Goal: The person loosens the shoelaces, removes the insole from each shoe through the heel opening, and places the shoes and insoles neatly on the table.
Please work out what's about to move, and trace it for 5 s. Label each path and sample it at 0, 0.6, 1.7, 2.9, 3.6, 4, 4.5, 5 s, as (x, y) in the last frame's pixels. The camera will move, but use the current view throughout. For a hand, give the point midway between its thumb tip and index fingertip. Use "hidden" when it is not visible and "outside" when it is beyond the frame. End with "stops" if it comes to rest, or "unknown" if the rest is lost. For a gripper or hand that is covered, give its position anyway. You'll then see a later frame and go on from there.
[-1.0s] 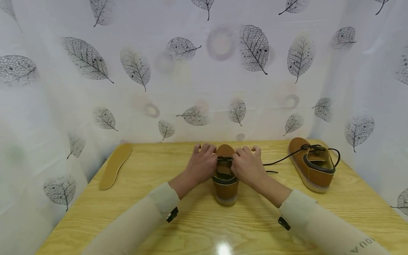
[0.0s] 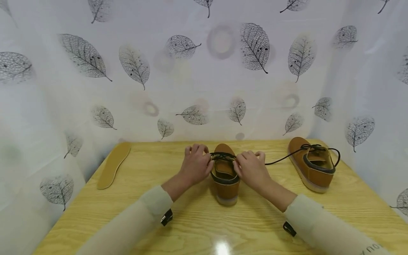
left hand: (210, 163) (222, 172) (218, 153) (229, 177) stops
right hand: (236, 163) (235, 164) (235, 164) (240, 164) (245, 173) stops

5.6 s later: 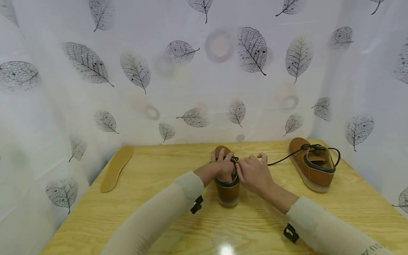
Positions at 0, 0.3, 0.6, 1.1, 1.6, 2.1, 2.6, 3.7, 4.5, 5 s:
left hand: (231, 181) (230, 182) (228, 182) (230, 183) (230, 178) (227, 167) (233, 175) (221, 174) (221, 169) (220, 178)

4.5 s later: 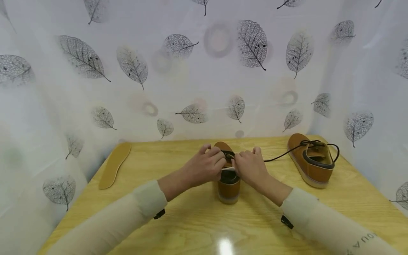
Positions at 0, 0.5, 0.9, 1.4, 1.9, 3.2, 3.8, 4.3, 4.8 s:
tan insole with white underside: (228, 169) (224, 173) (224, 173) (224, 172) (230, 169) (229, 167) (229, 167) (226, 147) (205, 140)
left hand: (220, 166) (220, 175) (219, 174) (218, 174) (222, 169) (221, 165) (222, 165) (219, 149) (200, 143)

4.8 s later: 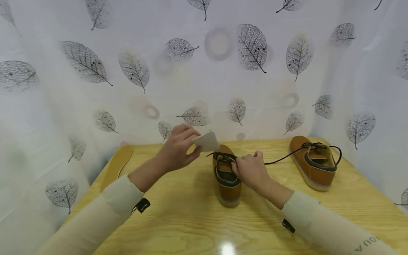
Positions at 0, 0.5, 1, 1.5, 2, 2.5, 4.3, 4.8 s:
brown leather shoe with black laces: (227, 177) (227, 176) (227, 176) (228, 176) (228, 176) (229, 173) (317, 132) (333, 142)
tan insole with white underside: (206, 142) (189, 148) (173, 156) (153, 160) (143, 163) (139, 166) (136, 169) (136, 169)
left hand: (201, 145) (186, 152) (167, 159) (148, 161) (138, 164) (134, 167) (120, 164) (117, 166)
right hand: (237, 167) (237, 166) (239, 165) (240, 166) (240, 166) (241, 162) (343, 119) unknown

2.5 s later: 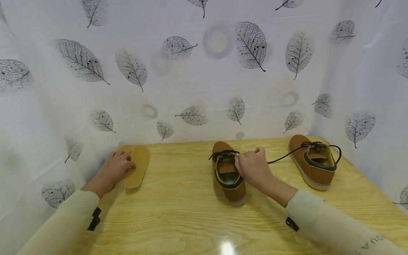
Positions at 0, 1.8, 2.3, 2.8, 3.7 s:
brown leather shoe with black laces: (228, 173) (317, 131) (333, 141) (346, 150) hidden
left hand: (132, 168) (118, 165) (115, 166) (117, 164) (130, 154)
right hand: (241, 162) (343, 118) unknown

